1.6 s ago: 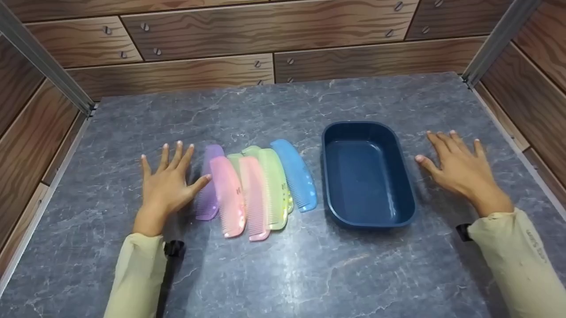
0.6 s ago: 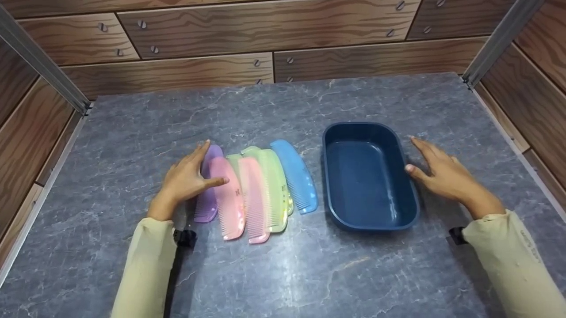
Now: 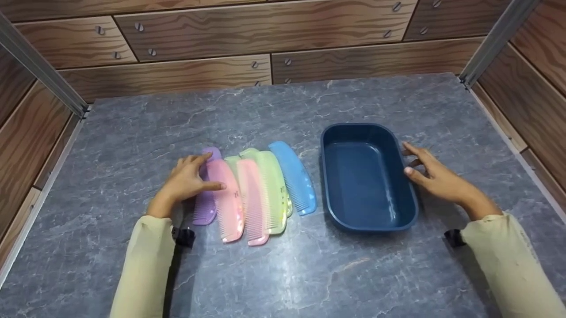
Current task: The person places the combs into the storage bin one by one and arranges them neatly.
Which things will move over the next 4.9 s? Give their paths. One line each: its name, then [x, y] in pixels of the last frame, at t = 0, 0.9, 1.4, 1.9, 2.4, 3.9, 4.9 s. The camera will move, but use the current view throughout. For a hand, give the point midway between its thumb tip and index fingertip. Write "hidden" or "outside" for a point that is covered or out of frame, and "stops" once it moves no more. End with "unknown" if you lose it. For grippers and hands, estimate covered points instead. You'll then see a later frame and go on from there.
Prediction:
pink plastic comb: [226, 200] [226, 200] [227, 201] [228, 204] [228, 206] [242, 201] [248, 198]

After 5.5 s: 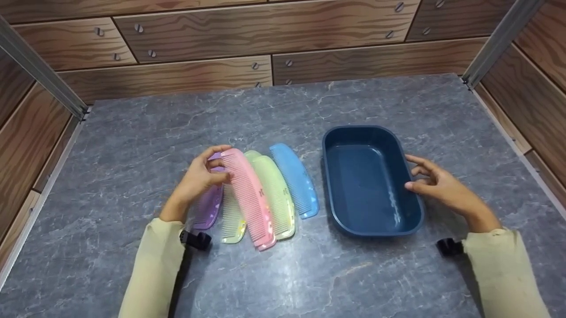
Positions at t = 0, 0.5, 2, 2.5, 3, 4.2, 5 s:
pink plastic comb: [250, 197] [262, 193] [310, 151] [331, 152] [347, 157] [347, 173] [342, 181]
left hand: [242, 166] [256, 160] [300, 118] [320, 118] [339, 124] [347, 144] [340, 149]

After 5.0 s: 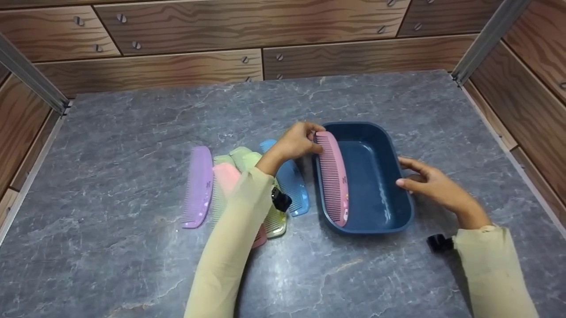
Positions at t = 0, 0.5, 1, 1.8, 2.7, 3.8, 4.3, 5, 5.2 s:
pink plastic comb: [333, 178] [345, 185] stops
left hand: [331, 146] [332, 144] [329, 142] [301, 132] [247, 132] [209, 148] [210, 155] [208, 160] [208, 161]

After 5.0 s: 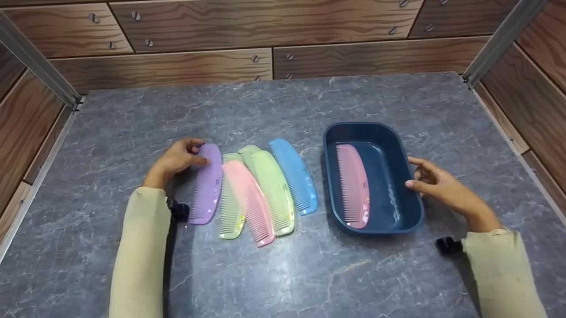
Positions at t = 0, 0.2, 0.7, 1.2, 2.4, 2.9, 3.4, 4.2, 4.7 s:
purple plastic comb: [208, 184] [207, 184] [207, 184] [208, 184] [206, 187] [202, 184] [201, 176] [220, 166] [243, 162]
left hand: [217, 157] [217, 158] [217, 160] [215, 162] [207, 164] [202, 158] [199, 151] [218, 139] [239, 133]

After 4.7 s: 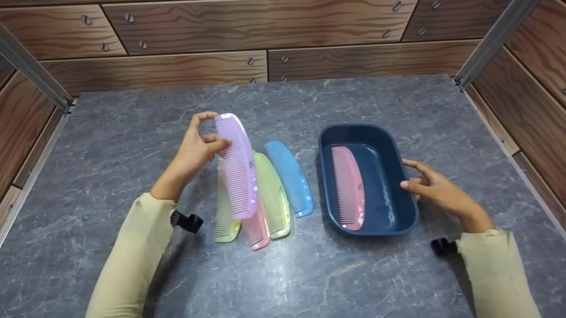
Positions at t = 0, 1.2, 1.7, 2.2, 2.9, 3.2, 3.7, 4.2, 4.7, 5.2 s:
purple plastic comb: [239, 165] [310, 157] [331, 157] [350, 158] [364, 166] [372, 168] [375, 169] [383, 174] [383, 179] [382, 181]
left hand: [234, 136] [301, 124] [319, 125] [335, 128] [352, 137] [361, 139] [367, 141] [373, 147] [374, 152] [372, 153]

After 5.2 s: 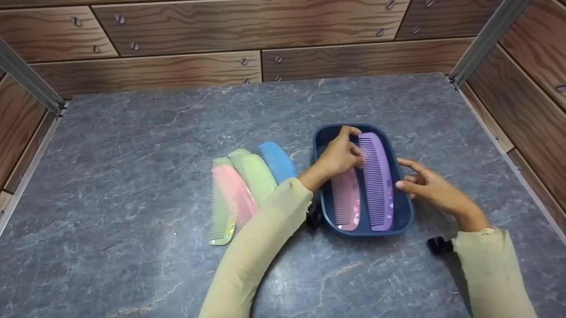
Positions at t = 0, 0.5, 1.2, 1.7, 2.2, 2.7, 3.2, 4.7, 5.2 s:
purple plastic comb: [378, 181] [377, 183] [366, 188] stops
left hand: [367, 153] [366, 153] [372, 150] [361, 141] [342, 135] [317, 133] [294, 132] [235, 156] [231, 166]

